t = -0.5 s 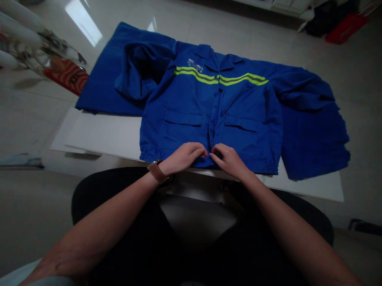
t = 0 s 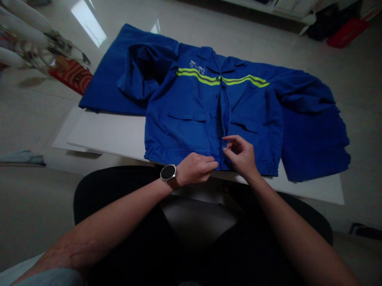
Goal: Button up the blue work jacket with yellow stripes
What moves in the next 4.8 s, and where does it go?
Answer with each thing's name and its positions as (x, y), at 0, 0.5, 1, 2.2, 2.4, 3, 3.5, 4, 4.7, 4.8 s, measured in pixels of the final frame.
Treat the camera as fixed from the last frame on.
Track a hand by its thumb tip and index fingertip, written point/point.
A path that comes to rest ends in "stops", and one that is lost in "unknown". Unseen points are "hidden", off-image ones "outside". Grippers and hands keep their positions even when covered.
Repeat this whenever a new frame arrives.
blue work jacket with yellow stripes: (219, 101) (219, 102) (218, 115) (219, 114) (219, 115) (219, 114) (219, 114) (219, 114) (219, 117) (220, 118)
left hand: (210, 168)/(209, 171) (202, 173)/(204, 179) (202, 191)/(203, 194) (211, 156)/(216, 157) (213, 156)/(216, 154) (220, 152)/(214, 151) (214, 151)/(209, 149) (219, 154)/(218, 141) (210, 151)/(215, 142) (209, 156)/(214, 145)
right hand: (223, 148)/(221, 141) (215, 149)/(217, 149) (221, 156)/(217, 153) (219, 155)/(216, 153) (220, 155)/(216, 153) (219, 156)/(217, 152) (218, 154)/(216, 154) (221, 146)/(221, 147) (227, 150)/(224, 146) (225, 153)/(224, 151)

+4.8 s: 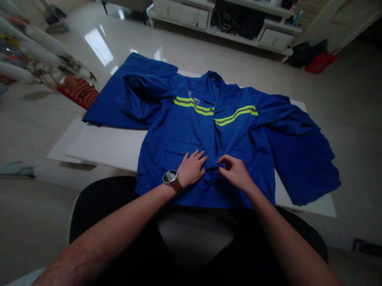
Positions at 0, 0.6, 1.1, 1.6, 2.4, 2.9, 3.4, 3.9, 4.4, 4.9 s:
blue work jacket with yellow stripes: (213, 133) (213, 143) stops
left hand: (204, 168)/(209, 157) (202, 198)/(209, 179) (207, 167)/(209, 163) (208, 161)/(212, 161) (216, 157)/(210, 159) (215, 156)/(209, 157) (212, 155)/(208, 153) (211, 158)/(207, 153) (210, 156)/(204, 152) (213, 160)/(210, 153)
right hand: (219, 166)/(217, 164) (224, 164)/(222, 155) (222, 166)/(220, 158) (218, 159)/(222, 156) (218, 161)/(216, 159) (218, 162)/(215, 159) (218, 162)/(214, 159) (218, 163)/(210, 160) (218, 163)/(212, 157) (217, 158)/(216, 158)

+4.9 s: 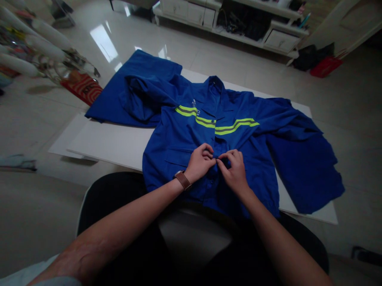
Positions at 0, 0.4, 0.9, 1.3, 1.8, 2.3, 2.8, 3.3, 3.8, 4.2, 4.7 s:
left hand: (216, 161)/(213, 154) (216, 164)/(216, 155) (212, 162)/(213, 157) (209, 165)/(212, 162) (210, 151)/(213, 148) (212, 147)/(211, 144) (211, 143)/(211, 142) (217, 139)/(220, 139) (223, 135)/(218, 138) (221, 135)/(215, 134) (218, 135)/(211, 134)
right hand: (219, 159)/(218, 159) (221, 159)/(221, 161) (221, 154)/(220, 150) (220, 140)/(221, 135) (241, 135)/(249, 132) (232, 140)/(229, 136) (231, 142)/(226, 139) (229, 136)/(225, 134) (227, 136)/(221, 134) stops

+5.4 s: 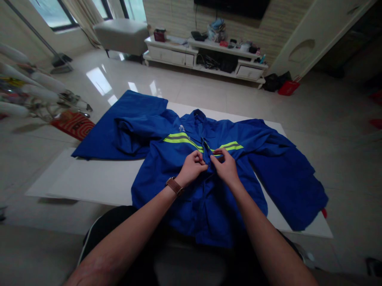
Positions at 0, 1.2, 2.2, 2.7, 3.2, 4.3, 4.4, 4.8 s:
blue work jacket with yellow stripes: (205, 168) (206, 179) (204, 174) stops
left hand: (209, 167)/(201, 161) (202, 168)/(203, 171) (205, 161)/(206, 159) (207, 154)/(205, 159) (207, 158)/(205, 157) (211, 159)/(208, 160) stops
right hand: (210, 156)/(212, 153) (212, 165)/(209, 160) (212, 165)/(202, 160) (213, 165)/(204, 158) (217, 164)/(209, 155) (209, 160)/(208, 161) stops

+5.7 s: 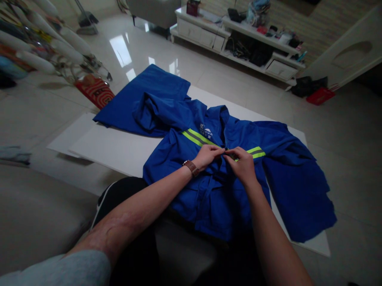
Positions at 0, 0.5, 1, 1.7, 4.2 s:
blue work jacket with yellow stripes: (217, 168) (217, 167) (217, 166) (216, 165) (219, 155)
left hand: (227, 150)/(224, 153) (225, 150)/(222, 149) (223, 150)/(221, 148) (222, 151)/(220, 145) (164, 63)/(159, 65)
right hand: (225, 155)/(224, 155) (224, 155)/(223, 152) (226, 153)/(222, 150) (226, 151)/(223, 148) (294, 114)/(292, 119)

